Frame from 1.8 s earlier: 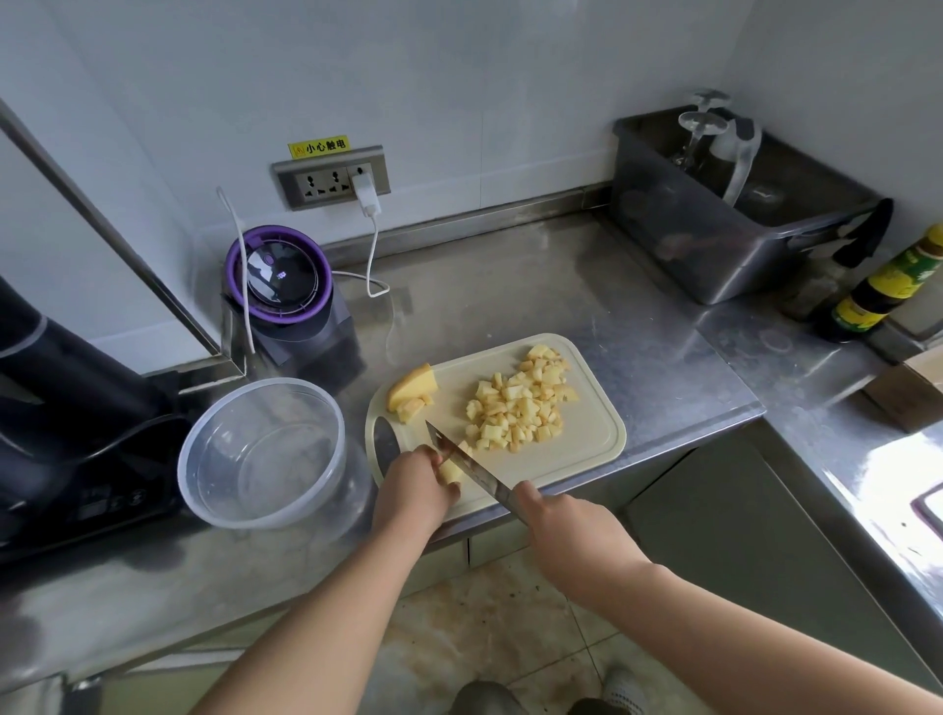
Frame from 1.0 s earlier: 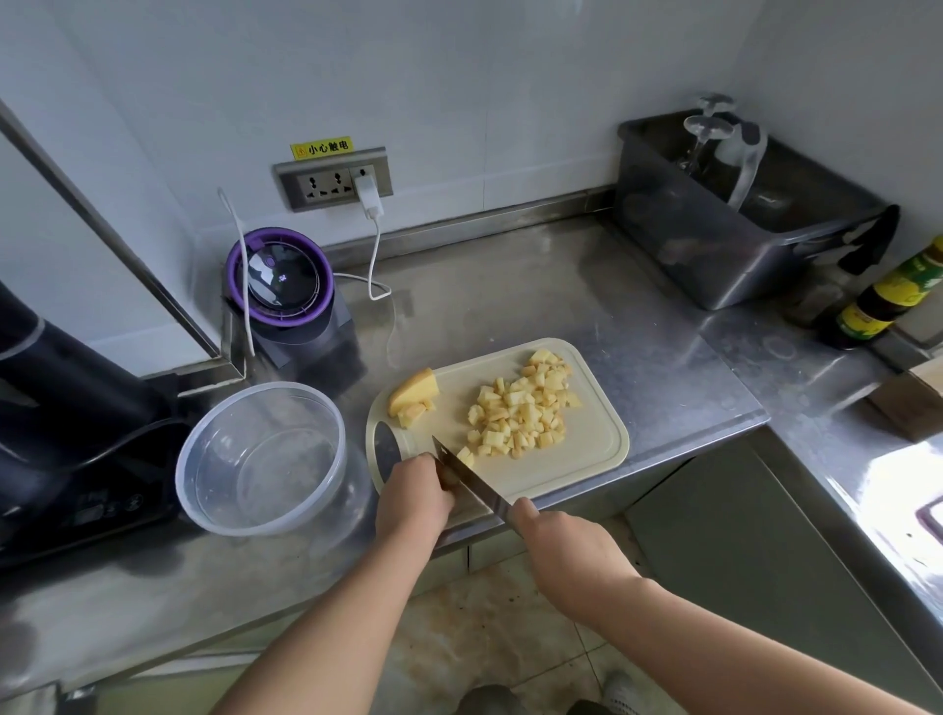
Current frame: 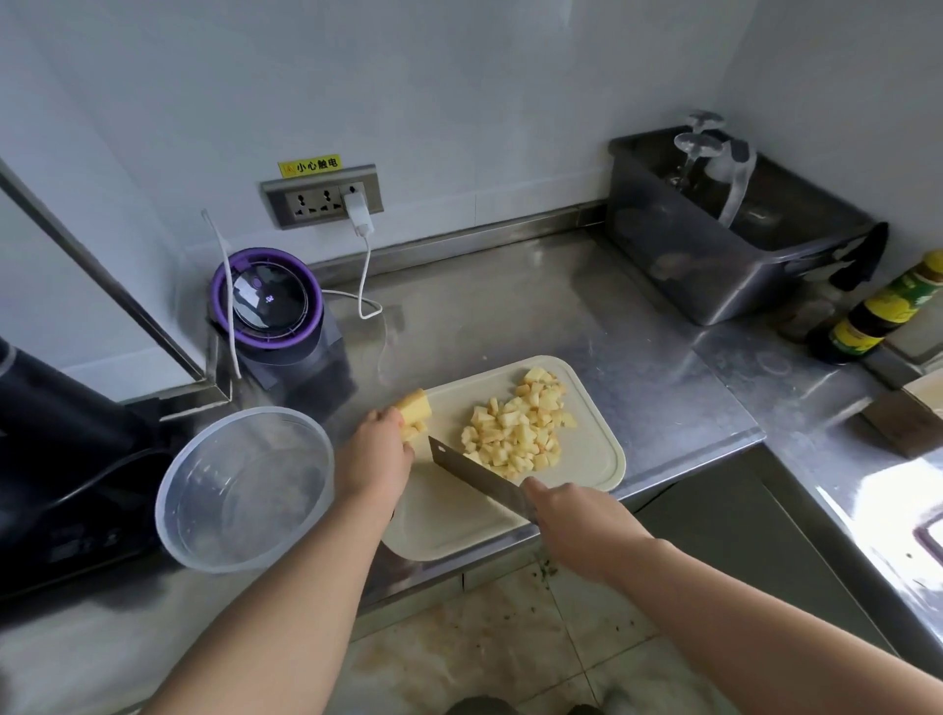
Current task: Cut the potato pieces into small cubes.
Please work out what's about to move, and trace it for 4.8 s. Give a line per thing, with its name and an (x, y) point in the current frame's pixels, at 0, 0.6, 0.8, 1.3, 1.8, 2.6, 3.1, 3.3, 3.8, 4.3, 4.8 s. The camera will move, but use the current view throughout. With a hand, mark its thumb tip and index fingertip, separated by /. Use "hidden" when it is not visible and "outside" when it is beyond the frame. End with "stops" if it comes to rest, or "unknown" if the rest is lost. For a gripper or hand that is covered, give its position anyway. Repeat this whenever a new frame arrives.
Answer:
kitchen knife with black handle: (494, 485) (495, 471) (497, 480) (475, 486) (489, 489) (487, 504) (469, 495) (468, 497) (467, 481) (449, 496) (449, 497)
short peeled potato chunk: (408, 429) (430, 495) (437, 497) (450, 495) (455, 489) (443, 490) (434, 486) (434, 487) stops
left hand: (408, 430)/(396, 411) (429, 508)/(414, 492) (439, 513)/(423, 478) (441, 506)/(429, 483) (452, 506)/(444, 474) (452, 499)/(423, 465) (432, 492)/(417, 466) (434, 493)/(418, 468) (421, 483)/(418, 473) stops
right hand: (558, 509)/(530, 495) (551, 499)/(538, 495) (550, 510)/(539, 505) (537, 538)/(507, 502) (558, 538)/(526, 512) (565, 553)/(527, 521) (531, 535)/(502, 509) (535, 536)/(502, 512) (537, 525)/(501, 495) (521, 532)/(486, 504) (520, 539)/(485, 517)

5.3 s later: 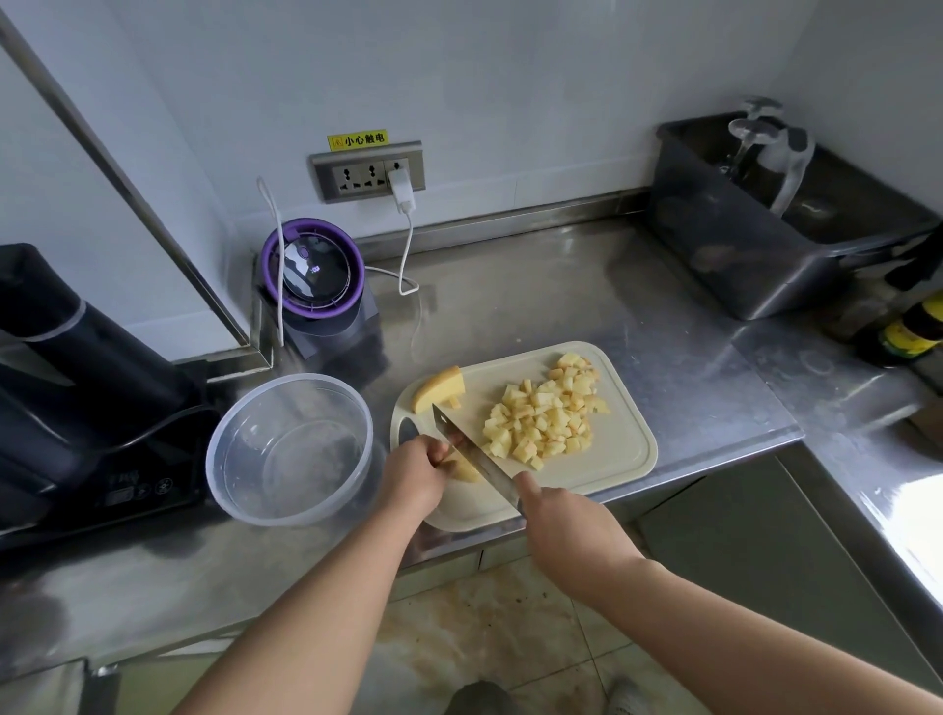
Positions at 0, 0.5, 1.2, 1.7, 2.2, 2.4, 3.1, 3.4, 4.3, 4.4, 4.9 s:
kitchen knife with black handle: (488, 467) (476, 471) (477, 461) (520, 440) (548, 456) (556, 484) (546, 509) (563, 489) (554, 486) (546, 498) (534, 469)
short peeled potato chunk: (460, 467) (455, 470) (454, 466) (465, 467) (491, 481) (501, 478) (501, 490) (503, 488) (466, 466) (463, 469) (464, 476)
left hand: (446, 457)/(442, 455) (444, 458)/(441, 456) (434, 460)/(438, 454) (453, 487)/(446, 472) (499, 486)/(482, 493) (504, 477)/(492, 476) (492, 487)/(486, 484) (516, 482)/(494, 481) (472, 472)/(464, 453) (470, 473)/(454, 456) (465, 482)/(457, 468)
right hand: (550, 517)/(523, 499) (542, 518)/(512, 499) (536, 511)/(509, 480) (569, 483)/(558, 466) (609, 508)/(593, 496) (628, 532)/(601, 514) (633, 568)/(583, 523) (641, 535)/(607, 511) (612, 518)/(607, 518) (604, 528)/(597, 525) (593, 499)/(579, 495)

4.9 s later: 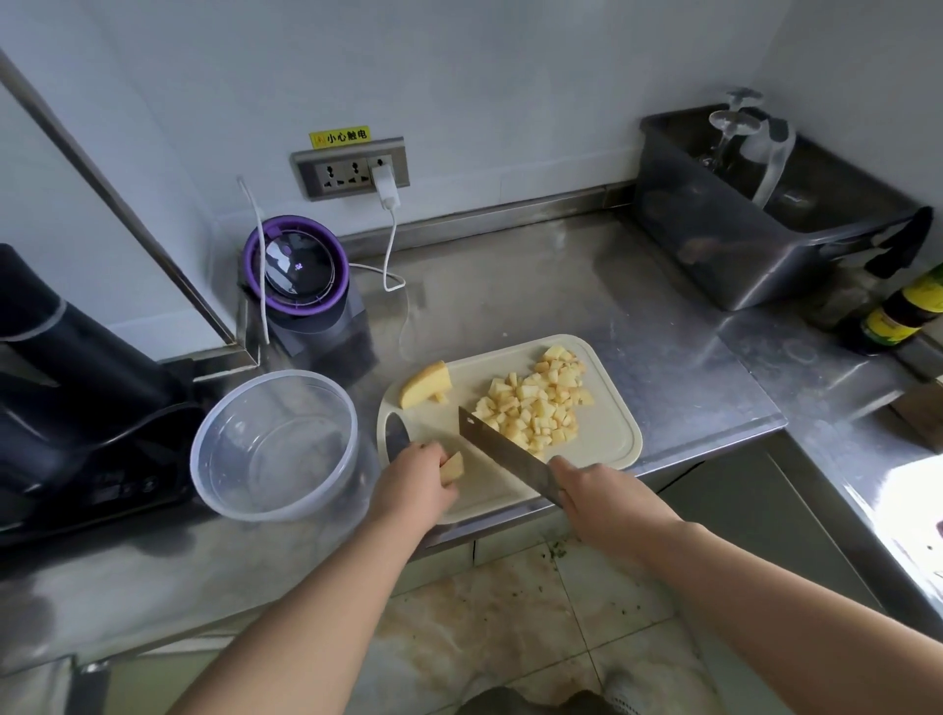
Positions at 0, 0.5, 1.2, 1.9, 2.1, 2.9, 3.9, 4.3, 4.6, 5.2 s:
kitchen knife with black handle: (517, 460) (493, 468) (481, 472) (494, 463) (480, 479) (477, 491) (534, 416) (542, 412) (519, 474) (517, 441)
long peeled potato wedge: (424, 383) (424, 383) (424, 383) (424, 383) (424, 383) (424, 383) (427, 381) (440, 378) (435, 380) (420, 454)
left hand: (450, 475)/(443, 461) (449, 472)/(446, 456) (453, 465)/(445, 462) (455, 468)/(442, 453) (444, 473)/(438, 468) (433, 481)/(434, 469) (447, 405)/(453, 390) (436, 374)/(449, 354) (429, 385)/(431, 356) (415, 446)/(399, 433)
right hand: (576, 488)/(561, 485) (559, 510)/(526, 486) (561, 517)/(523, 493) (549, 500)/(532, 489) (564, 528)/(527, 507) (554, 540)/(514, 505) (579, 447)/(576, 451) (587, 443)/(587, 448) (574, 482)/(560, 476) (560, 421)/(558, 431)

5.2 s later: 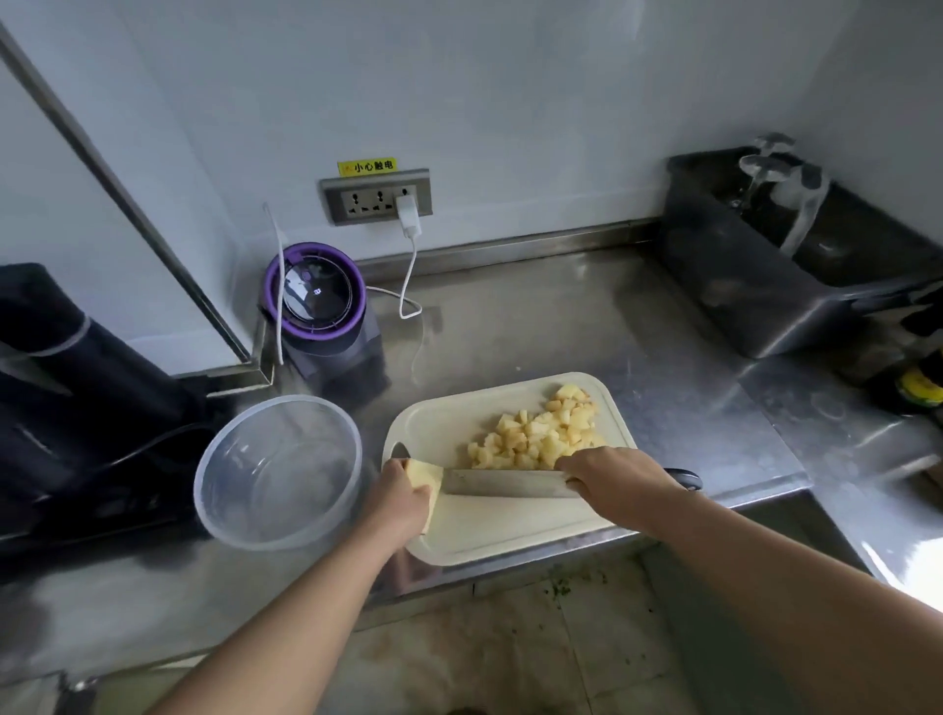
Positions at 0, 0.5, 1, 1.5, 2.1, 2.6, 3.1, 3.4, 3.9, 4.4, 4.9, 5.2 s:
kitchen knife with black handle: (523, 484) (517, 458) (528, 456) (548, 444) (554, 455) (570, 455) (570, 451) (582, 426) (534, 482) (524, 486) (511, 484) (502, 489)
long peeled potato wedge: (423, 488) (419, 488) (434, 485) (440, 487) (460, 504) (453, 516) (453, 516) (453, 516) (454, 489) (467, 507) stops
pile of diced potato: (535, 436) (533, 416) (531, 414) (530, 412) (529, 419) (541, 414) (553, 412) (535, 425) stops
left hand: (419, 480)/(404, 465) (418, 483)/(400, 467) (431, 486)/(417, 454) (438, 489)/(429, 459) (463, 509)/(463, 468) (495, 438)/(521, 423) (511, 414)/(542, 395) (451, 438)/(461, 423) (450, 488)/(449, 456) (477, 472)/(465, 486) (478, 491)/(464, 476) (480, 484)/(465, 477)
right hand: (569, 467)/(566, 476) (556, 442)/(550, 445) (569, 450)/(575, 457) (583, 432)/(573, 425) (623, 464)/(603, 454) (628, 470)/(609, 457) (636, 455)/(617, 447) (639, 434)/(607, 421) (594, 504)/(590, 524) (586, 511)/(574, 517) (578, 523)/(541, 479) (574, 534)/(533, 489)

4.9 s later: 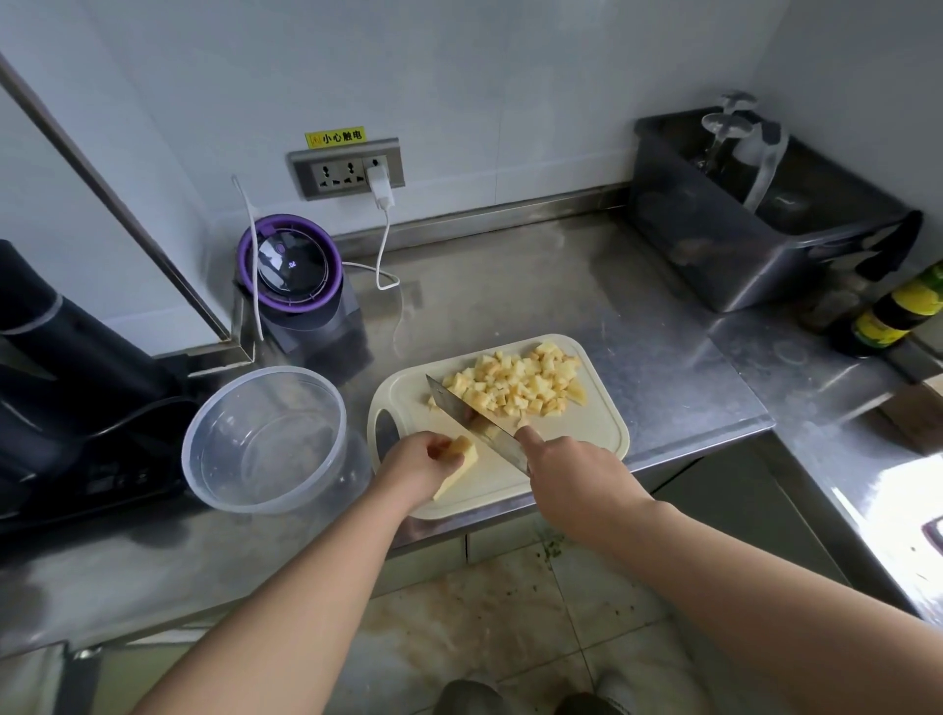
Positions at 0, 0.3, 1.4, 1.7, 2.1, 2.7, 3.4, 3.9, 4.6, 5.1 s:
kitchen knife with black handle: (491, 435) (483, 439) (475, 434) (471, 433) (480, 449) (481, 440) (474, 445) (486, 440) (493, 456) (506, 429)
left hand: (462, 448)/(449, 436) (463, 441)/(449, 438) (463, 449)/(452, 441) (462, 451)/(451, 443) (461, 446)/(452, 442) (463, 443)/(453, 439) (457, 443)/(450, 444) (461, 443)/(454, 443) (475, 394)/(479, 419) (429, 405)/(436, 400)
right hand: (555, 466)/(519, 430) (551, 476)/(512, 438) (539, 479)/(508, 455) (536, 479)/(502, 451) (539, 494)/(507, 469) (553, 486)/(514, 457) (536, 491)/(500, 464) (543, 488)/(515, 458) (553, 488)/(515, 454) (557, 466)/(537, 433)

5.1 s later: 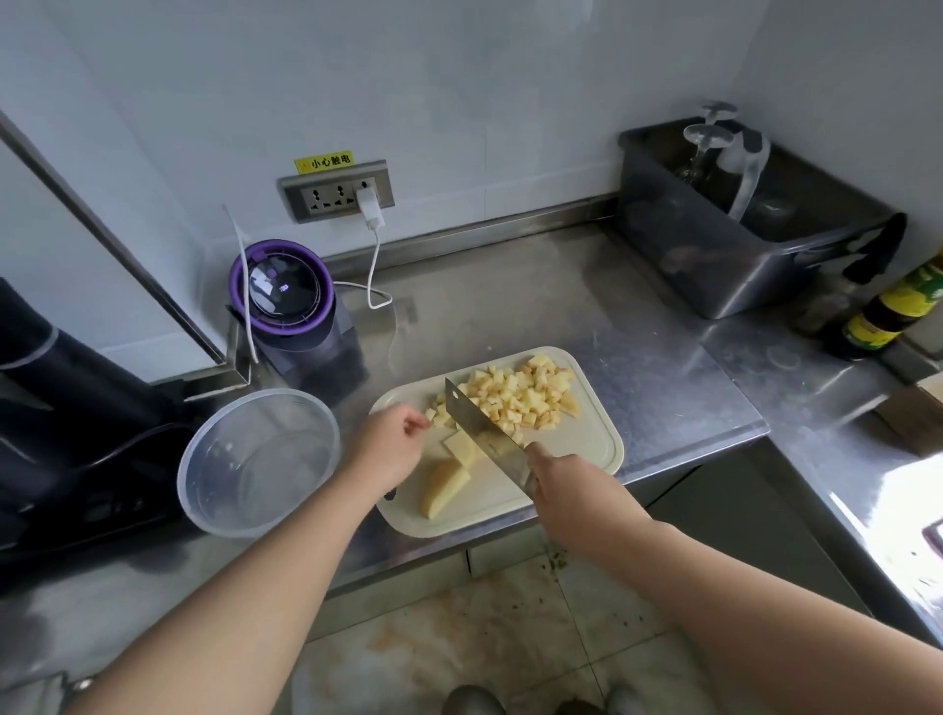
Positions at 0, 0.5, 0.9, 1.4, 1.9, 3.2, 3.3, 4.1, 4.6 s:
kitchen knife with black handle: (498, 445) (476, 470) (468, 472) (469, 476) (486, 457) (466, 472) (472, 469) (466, 471) (460, 478)
left hand: (421, 423)/(429, 418) (452, 466)/(439, 460) (451, 465)/(435, 464) (447, 470)/(435, 464) (453, 467)/(438, 462) (448, 468)/(437, 463) stops
right hand: (549, 481)/(529, 448) (557, 513)/(513, 477) (544, 517)/(503, 480) (531, 517)/(499, 492) (550, 497)/(517, 466) (525, 518)/(497, 491) (532, 515)/(503, 483) (544, 518)/(507, 492) (528, 527)/(494, 498)

